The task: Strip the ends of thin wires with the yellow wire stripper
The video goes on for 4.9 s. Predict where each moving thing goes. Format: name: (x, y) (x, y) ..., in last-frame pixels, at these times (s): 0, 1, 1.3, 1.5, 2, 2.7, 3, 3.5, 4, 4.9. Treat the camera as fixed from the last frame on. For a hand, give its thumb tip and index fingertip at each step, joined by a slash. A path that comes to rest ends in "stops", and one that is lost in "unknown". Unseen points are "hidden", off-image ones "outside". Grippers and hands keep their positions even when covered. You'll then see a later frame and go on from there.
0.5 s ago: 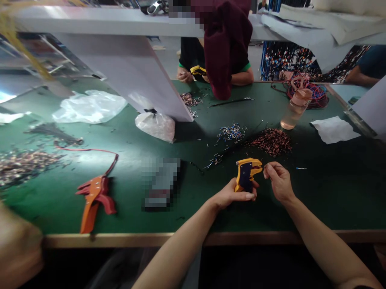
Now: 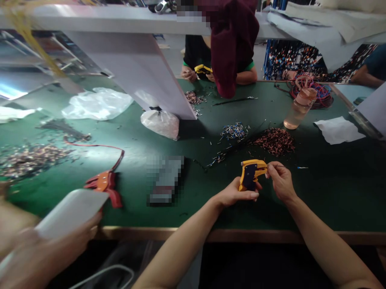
yellow and navy wire stripper: (249, 176) (239, 166) (238, 165) (237, 164) (238, 163) (244, 166) (246, 168) (247, 170) (246, 170) (236, 164)
thin black wire with blue and white tip: (283, 167) (286, 169) (283, 173) (281, 178) (281, 177) (286, 170) (282, 174) (278, 180) (279, 181) (262, 180)
left hand: (260, 196)/(260, 190) (253, 185)/(256, 176) (251, 183)/(256, 170) (250, 181)/(255, 169) (249, 181)/(255, 168) (254, 186)/(259, 173) (257, 188)/(261, 175) (258, 189)/(258, 182) (259, 183)/(254, 184) (247, 184)/(255, 171)
right hand: (268, 165)/(265, 170) (268, 163)/(268, 168) (264, 167)/(262, 171) (263, 169)/(261, 173) (263, 171)/(262, 173) (267, 167)/(265, 170) (262, 170)/(259, 173) (257, 175)/(255, 179) (259, 175)/(257, 178) (245, 199)/(247, 204)

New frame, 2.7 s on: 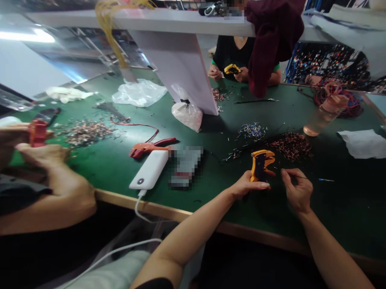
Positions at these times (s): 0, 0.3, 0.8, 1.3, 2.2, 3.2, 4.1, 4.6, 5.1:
yellow and navy wire stripper: (260, 166) (262, 168) (263, 170) (262, 170) (253, 163) (255, 157) (258, 161) (267, 170) (268, 172)
thin black wire with blue and white tip: (304, 177) (299, 180) (295, 186) (295, 187) (278, 183) (286, 180) (302, 168) (306, 168) (303, 166)
left hand: (270, 187)/(274, 175) (272, 190)/(275, 178) (274, 191)/(272, 184) (275, 185)/(267, 186) (263, 184)/(271, 173) (265, 175)/(267, 166) (263, 185)/(269, 178) (266, 196)/(276, 185) (268, 197)/(275, 187)
right hand: (283, 171)/(280, 174) (279, 173)/(275, 176) (272, 177)/(270, 180) (275, 177)/(272, 180) (259, 199)/(259, 204) (268, 184)/(265, 185) (290, 168)/(286, 172) (295, 166)/(291, 170) (293, 165)/(288, 169)

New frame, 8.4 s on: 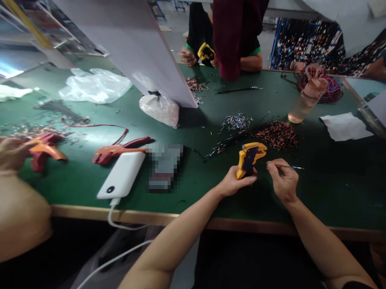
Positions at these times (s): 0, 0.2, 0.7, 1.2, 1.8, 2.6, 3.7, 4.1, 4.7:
yellow and navy wire stripper: (249, 161) (250, 163) (253, 168) (250, 164) (239, 153) (249, 159) (252, 165) (252, 168) (246, 159)
thin black wire with blue and white tip: (285, 166) (287, 160) (287, 159) (286, 159) (277, 163) (270, 173) (285, 159) (281, 158) (286, 159)
left hand: (259, 180)/(255, 176) (255, 187)/(260, 176) (258, 190)/(260, 182) (258, 184)/(255, 182) (248, 176)/(256, 163) (257, 179)/(256, 178) (254, 189)/(260, 178) (256, 189)/(259, 182) (253, 182)/(256, 173)
right hand: (269, 163)/(266, 169) (275, 157)/(272, 163) (273, 157)/(272, 160) (276, 155)/(273, 160) (263, 162)/(261, 165) (262, 167)/(260, 172) (277, 157)/(274, 161) (273, 157)/(271, 161) (276, 156)/(274, 162)

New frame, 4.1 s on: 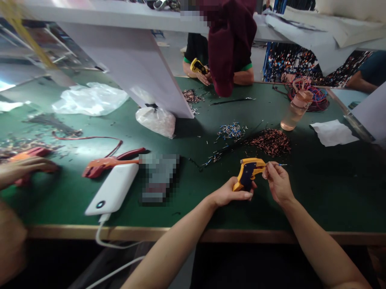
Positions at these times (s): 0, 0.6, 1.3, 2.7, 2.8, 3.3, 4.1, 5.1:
yellow and navy wire stripper: (247, 175) (241, 167) (245, 170) (237, 159) (235, 161) (243, 162) (241, 161) (237, 161)
thin black wire with blue and white tip: (275, 165) (279, 165) (269, 177) (268, 161) (269, 160) (272, 163) (268, 166) hidden
left hand: (252, 196)/(254, 189) (249, 189)/(252, 180) (254, 192)/(255, 180) (244, 180)/(247, 169) (244, 181)/(247, 170) (248, 183)/(257, 173) (247, 180)/(253, 169) unknown
right hand: (267, 163)/(266, 168) (270, 162)/(269, 168) (259, 173)/(256, 177) (257, 164)/(261, 164) (258, 163)/(261, 163) (260, 163)/(264, 164) (258, 163)/(257, 167) unknown

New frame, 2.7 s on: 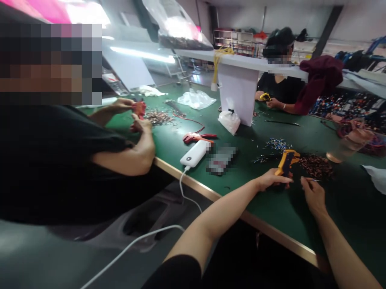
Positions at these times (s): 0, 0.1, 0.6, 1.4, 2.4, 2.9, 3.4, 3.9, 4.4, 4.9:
yellow and navy wire stripper: (287, 165) (286, 165) (290, 169) (286, 169) (287, 166) (287, 165) (292, 171) (295, 178) stops
thin black wire with blue and white tip: (311, 179) (312, 179) (315, 183) (310, 183) outside (319, 174) (332, 188) (323, 181) (325, 182) (326, 183)
left hand: (292, 182)/(291, 177) (292, 183)/(292, 177) (295, 186)/(300, 184) (292, 184)/(295, 181) unknown
right hand: (301, 177)/(299, 182) (302, 176)/(300, 181) (304, 177)/(303, 182) (301, 177)/(297, 182) outside/(339, 157) (313, 171)/(306, 173) (323, 181)/(315, 180) (319, 177)/(310, 181) (319, 177)/(311, 185) (319, 177)/(312, 185)

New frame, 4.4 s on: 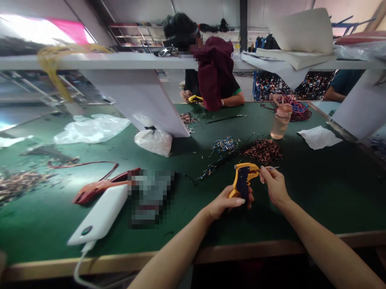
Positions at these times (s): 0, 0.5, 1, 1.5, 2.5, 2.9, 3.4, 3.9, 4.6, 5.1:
yellow and navy wire stripper: (242, 181) (242, 181) (242, 181) (230, 171) (236, 174) (241, 176) (238, 178) (234, 173) (244, 183) (243, 182)
thin black wire with blue and white tip: (268, 168) (269, 169) (270, 168) (272, 167) (264, 177) (258, 182) (257, 184) (272, 167) stops
left hand: (242, 204)/(251, 193) (248, 202)/(251, 194) (253, 199)/(246, 201) (241, 192)/(245, 182) (246, 198)/(250, 183) (252, 200)/(252, 193) (253, 196)/(247, 195) (240, 193)/(247, 183) (247, 208)/(255, 194) (252, 202)/(252, 198)
right hand: (260, 167)/(260, 176) (260, 167)/(260, 176) (260, 167)/(260, 176) (263, 164)/(263, 171) (256, 174)/(256, 180) (251, 178)/(249, 184) (250, 179)/(250, 186) (265, 164)/(263, 173) (261, 166)/(260, 177) (261, 167)/(261, 179)

